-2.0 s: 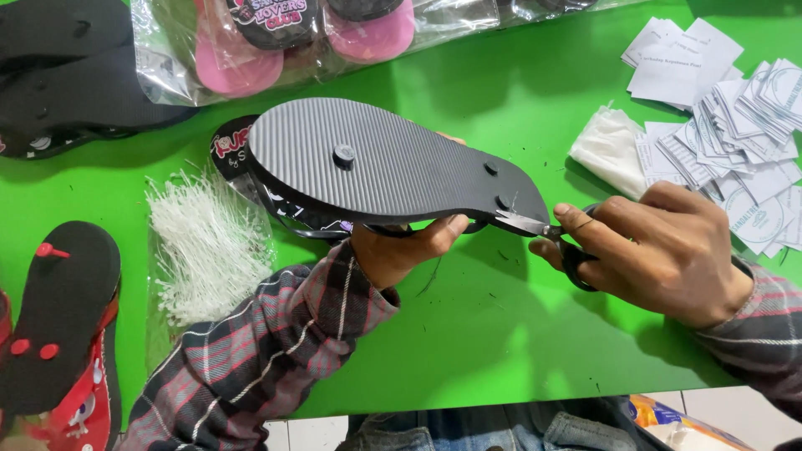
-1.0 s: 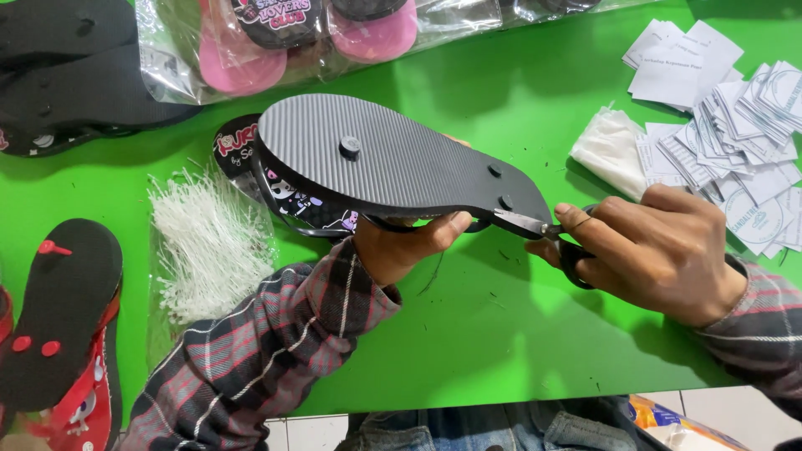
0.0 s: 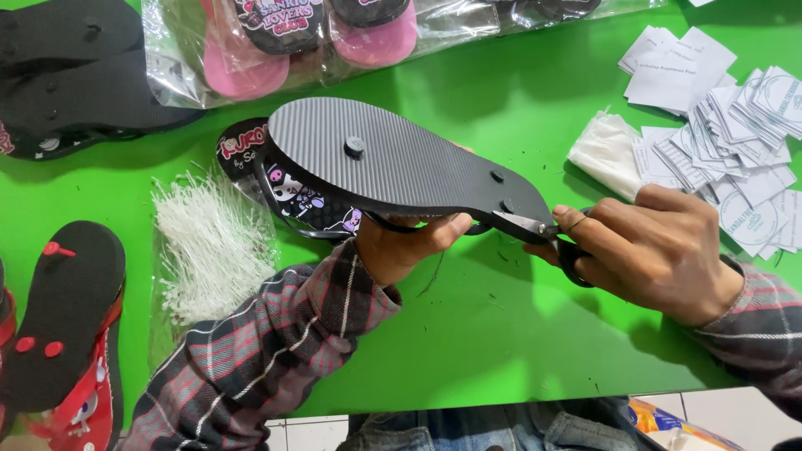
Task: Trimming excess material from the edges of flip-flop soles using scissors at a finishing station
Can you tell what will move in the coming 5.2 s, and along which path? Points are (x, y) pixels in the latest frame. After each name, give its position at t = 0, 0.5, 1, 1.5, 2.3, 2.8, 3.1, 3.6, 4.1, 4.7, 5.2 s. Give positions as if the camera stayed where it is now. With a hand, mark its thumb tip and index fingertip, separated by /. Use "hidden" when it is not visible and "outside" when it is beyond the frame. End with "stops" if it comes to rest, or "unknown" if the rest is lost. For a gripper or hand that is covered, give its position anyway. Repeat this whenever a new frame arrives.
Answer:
black Kuromi flip-flop: (403, 164) (407, 168) (412, 171) (410, 172) (402, 163) (414, 173) (418, 175) (419, 175) (419, 175) (397, 159) (391, 139)
black-handled scissors: (549, 232) (548, 233) (549, 232) (549, 233) (570, 218) (554, 232) (552, 235) (553, 238) (555, 232) (576, 214) (578, 207)
left hand: (466, 217)/(465, 176) (470, 222)/(466, 181) (472, 224)/(469, 175) (472, 224)/(473, 184) (456, 208)/(427, 148) (475, 226)/(436, 146) (477, 229)/(440, 149) (475, 229)/(441, 149) (478, 229)/(441, 149) (455, 200)/(407, 146) (438, 178)/(403, 142)
right hand: (539, 246)/(563, 218) (525, 253)/(562, 217) (526, 254)/(560, 218) (526, 260)/(561, 218) (542, 250)/(564, 201) (532, 262)/(554, 210) (533, 262)/(554, 216) (534, 261)/(561, 217) (530, 267)/(556, 212) (552, 257)/(573, 196) (552, 244)/(571, 188)

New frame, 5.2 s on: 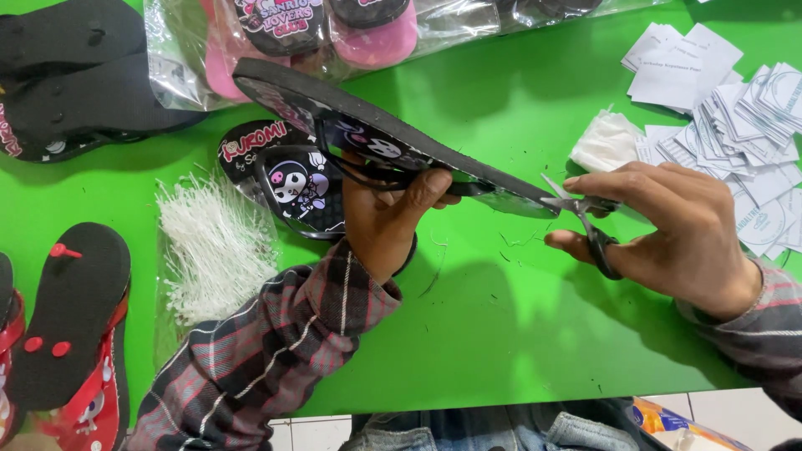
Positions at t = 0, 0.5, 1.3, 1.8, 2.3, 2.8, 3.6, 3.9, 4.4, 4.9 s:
black Kuromi flip-flop: (391, 140) (389, 142) (401, 159) (389, 182) (369, 144) (371, 131) (364, 138) (360, 144) stops
black-handled scissors: (580, 208) (573, 211) (555, 222) (564, 257) (559, 240) (557, 244) (556, 239) stops
left hand: (439, 180)/(403, 143) (430, 175)/(395, 131) (462, 207)/(463, 155) (499, 275)/(482, 162) (485, 243)/(486, 176) (484, 236)/(479, 173) (485, 235)/(480, 179) (489, 234)/(484, 202) (489, 236)/(485, 194) (490, 236)/(484, 189)
right hand: (554, 245)/(573, 188) (555, 240)/(574, 188) (540, 246)/(552, 195) (581, 226)/(549, 225) (536, 255)/(557, 207) (534, 249)/(554, 213) (533, 250)/(563, 219) (524, 257)/(559, 215) (530, 256)/(562, 223) (525, 260)/(563, 222)

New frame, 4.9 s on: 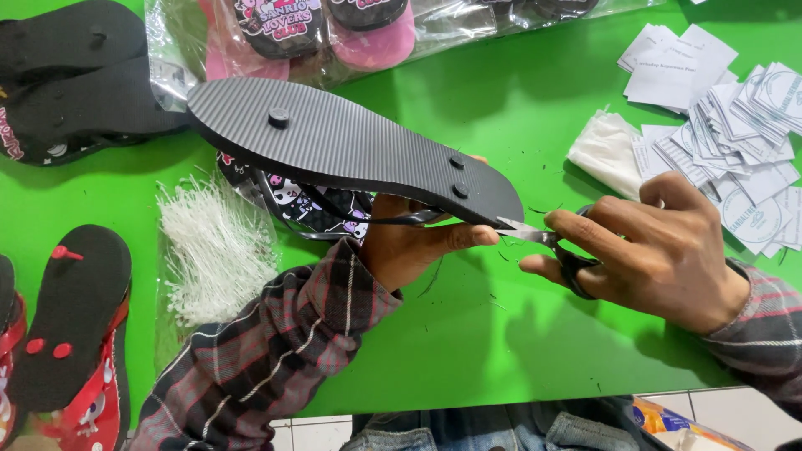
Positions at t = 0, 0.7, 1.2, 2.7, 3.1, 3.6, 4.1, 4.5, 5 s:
black Kuromi flip-flop: (357, 148) (359, 133) (375, 126) (402, 115) (421, 118) (427, 118) (426, 118) (433, 120) (440, 123)
black-handled scissors: (551, 238) (554, 233) (550, 239) (545, 241) (545, 249) stops
left hand: (488, 235)/(481, 189) (476, 228)/(464, 177) (458, 224)/(465, 151) (439, 214)/(479, 152) (450, 215)/(494, 166) (448, 215)/(495, 166) (444, 211)/(494, 168) (450, 213)/(498, 168) (453, 217)/(507, 174)
right hand: (523, 259)/(561, 221) (523, 256)/(561, 219) (519, 246)/(546, 211) (531, 247)/(545, 205) (542, 250)/(546, 214) (547, 252)/(550, 220) (567, 244)/(550, 222) (588, 241)/(553, 214) (578, 236)/(551, 219)

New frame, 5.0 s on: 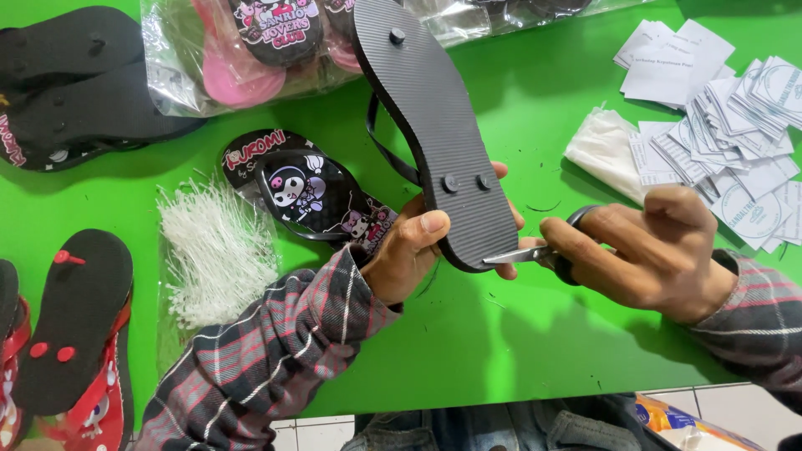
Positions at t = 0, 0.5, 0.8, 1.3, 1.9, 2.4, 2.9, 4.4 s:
black Kuromi flip-flop: (435, 124) (469, 139) (483, 168) (470, 173) stops
black-handled scissors: (544, 253) (572, 255) (602, 275) (574, 250) (568, 259) (568, 263) (563, 265) (561, 269)
left hand: (449, 217)/(504, 174) (486, 227)/(467, 254) (529, 302)/(444, 278) (519, 285)/(505, 226) (507, 285)/(492, 229) stops
right hand: (575, 234)/(548, 217) (575, 230)/(545, 213) (577, 267)/(573, 226) (546, 272)/(558, 212) (564, 264)/(560, 219) (577, 253)/(573, 226) (558, 275)/(559, 225) (577, 262)/(566, 236)

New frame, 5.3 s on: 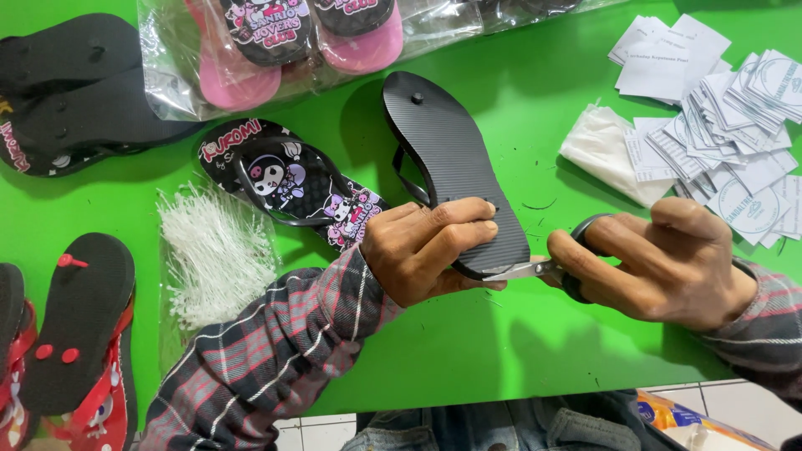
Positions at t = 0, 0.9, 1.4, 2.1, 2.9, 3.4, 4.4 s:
black Kuromi flip-flop: (454, 168) (459, 184) (441, 194) (440, 183) (446, 146) (477, 149) (422, 166)
black Kuromi flip-flop: (294, 187) (294, 187) (294, 187) (294, 187) (294, 187) (277, 197) (295, 217)
black-handled scissors: (551, 268) (576, 211) (597, 196) (575, 242) (613, 206) (622, 123) (539, 226)
left hand: (497, 284)/(486, 227) (477, 299)/(449, 228) (309, 218)/(352, 177) (494, 240)/(447, 160) (476, 225)/(427, 140) (303, 193)/(263, 157) (318, 177)/(317, 146)
right hand: (570, 262)/(554, 237) (537, 230)/(557, 183) (556, 206)/(575, 168) (583, 215)/(555, 205) (570, 205)/(592, 175) (579, 158)/(583, 121) (517, 267)/(497, 195)

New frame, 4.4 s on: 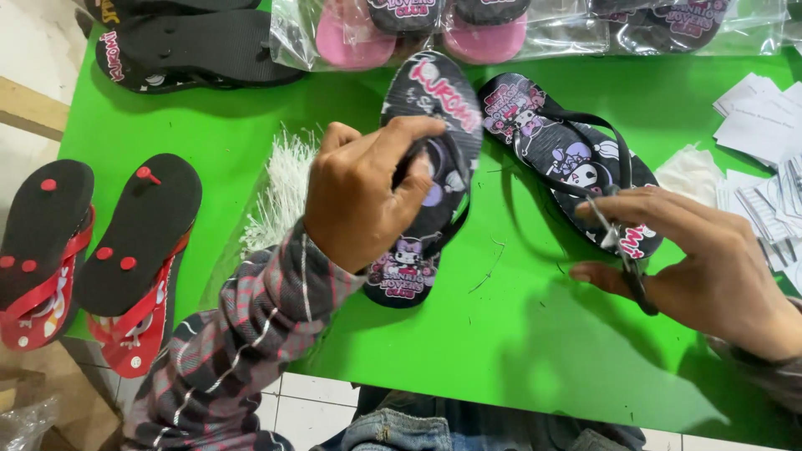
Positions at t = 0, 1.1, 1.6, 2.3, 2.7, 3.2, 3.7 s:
black Kuromi flip-flop: (424, 182) (563, 188) (522, 216) (510, 220) stops
black-handled scissors: (623, 251) (678, 154) (603, 158) (494, 24) (491, 23) (500, 17) outside
clear bag of white tag strings: (282, 200) (311, 210) (326, 214) (333, 92) (365, 125) (374, 133) (348, 115)
left hand: (430, 152)/(433, 123) (360, 256)/(270, 148) (309, 188)/(292, 184) (293, 105)/(227, 102) (247, 118)/(260, 102) (295, 105)/(293, 107) (215, 83)/(215, 97)
right hand: (586, 285)/(588, 212) (618, 184)/(631, 152) (569, 199)/(565, 131) outside (419, 52)/outside (459, 67)/(466, 1) (444, 16)/outside

